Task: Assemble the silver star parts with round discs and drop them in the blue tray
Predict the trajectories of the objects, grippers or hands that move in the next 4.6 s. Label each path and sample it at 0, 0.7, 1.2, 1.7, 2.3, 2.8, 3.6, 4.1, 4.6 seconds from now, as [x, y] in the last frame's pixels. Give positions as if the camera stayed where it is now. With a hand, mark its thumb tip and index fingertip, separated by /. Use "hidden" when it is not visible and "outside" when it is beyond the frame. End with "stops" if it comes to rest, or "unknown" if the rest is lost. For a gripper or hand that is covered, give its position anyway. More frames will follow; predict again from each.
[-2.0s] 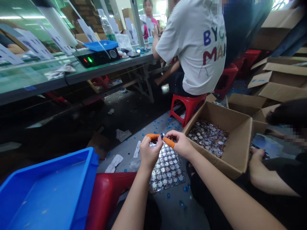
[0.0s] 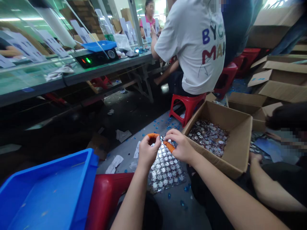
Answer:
small round disc: [162, 138] [163, 138] [165, 133] [165, 132] [167, 135] [165, 138] [160, 146] [152, 168] outside
blue protective film: [161, 137] [162, 137] [162, 134] [162, 132] [163, 136] [162, 137] [142, 139] hidden hidden
left hand: [160, 137]/[159, 137] [162, 138]/[161, 136] [161, 136]/[159, 134] [164, 136]/[162, 136] [161, 138]/[161, 136] [160, 137]/[160, 135] [142, 143]/[141, 143] unknown
right hand: [167, 143]/[164, 143] [168, 142]/[165, 142] [167, 139]/[167, 138] [165, 137]/[167, 135] [170, 136]/[170, 135] [169, 137]/[171, 138] [167, 156]/[160, 154] [160, 182]/[159, 177] outside

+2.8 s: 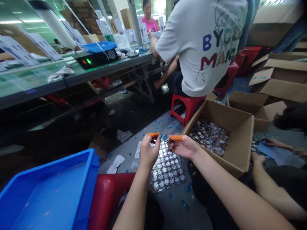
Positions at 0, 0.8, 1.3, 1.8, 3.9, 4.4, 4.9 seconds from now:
small round disc: [166, 138] [161, 146] [152, 168] outside hidden hidden hidden
blue protective film: [162, 137] [143, 139] hidden hidden hidden hidden hidden
left hand: [160, 137]/[160, 135] [143, 143]/[141, 143] unknown
right hand: [170, 137]/[172, 138] [167, 156]/[160, 154] [161, 182]/[159, 177] outside [202, 138]/[203, 137] [200, 148]/[201, 148] [204, 120]/[205, 126]

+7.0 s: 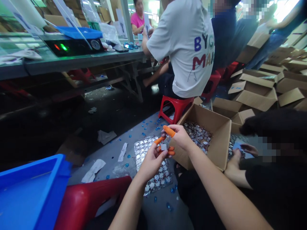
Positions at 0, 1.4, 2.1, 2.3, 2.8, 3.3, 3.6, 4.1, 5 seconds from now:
silver star part: [164, 147] [157, 138] [153, 138] [155, 139] [155, 143] stops
left hand: [170, 150]/[165, 138] [154, 145]/[151, 136] [151, 145]/[152, 136] [153, 147]/[154, 138] [154, 147]/[155, 141] [154, 147]/[155, 142] [154, 147]/[155, 142] [154, 148]/[155, 142] [154, 150]/[156, 142]
right hand: [163, 129]/[163, 133] [159, 143]/[155, 131] [155, 140]/[154, 135] [157, 141]/[155, 136] [157, 141]/[156, 139] [156, 143]/[157, 141] [156, 143]/[157, 140] [155, 145]/[158, 140] [158, 147]/[159, 140]

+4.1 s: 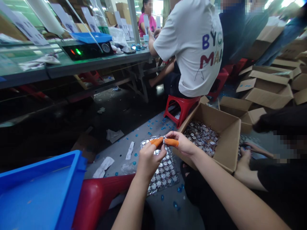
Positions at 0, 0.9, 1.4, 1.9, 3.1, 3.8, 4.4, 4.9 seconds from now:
small round disc: [164, 140] [165, 141] [165, 140] [164, 141] outside [96, 202] [154, 141] [153, 141]
silver star part: [165, 139] [167, 141] [167, 140] [166, 141] [156, 154] [152, 159] [161, 139] [156, 141]
left hand: [163, 146]/[164, 140] [164, 147]/[166, 140] [164, 147]/[164, 138] [164, 147]/[162, 137] outside outside [158, 148]/[147, 133] [155, 148]/[145, 135]
right hand: [165, 143]/[166, 138] [168, 145]/[168, 138] [168, 146]/[166, 137] [167, 147]/[165, 137] [163, 158]/[157, 146] [158, 162]/[152, 150] [166, 146]/[162, 135] [159, 150]/[156, 138]

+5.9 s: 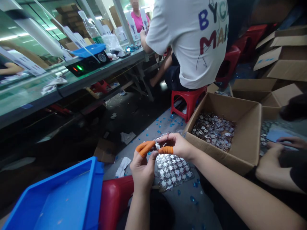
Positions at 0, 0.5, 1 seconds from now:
left hand: [156, 151]/[152, 143] [160, 152]/[159, 145] [160, 153]/[159, 145]

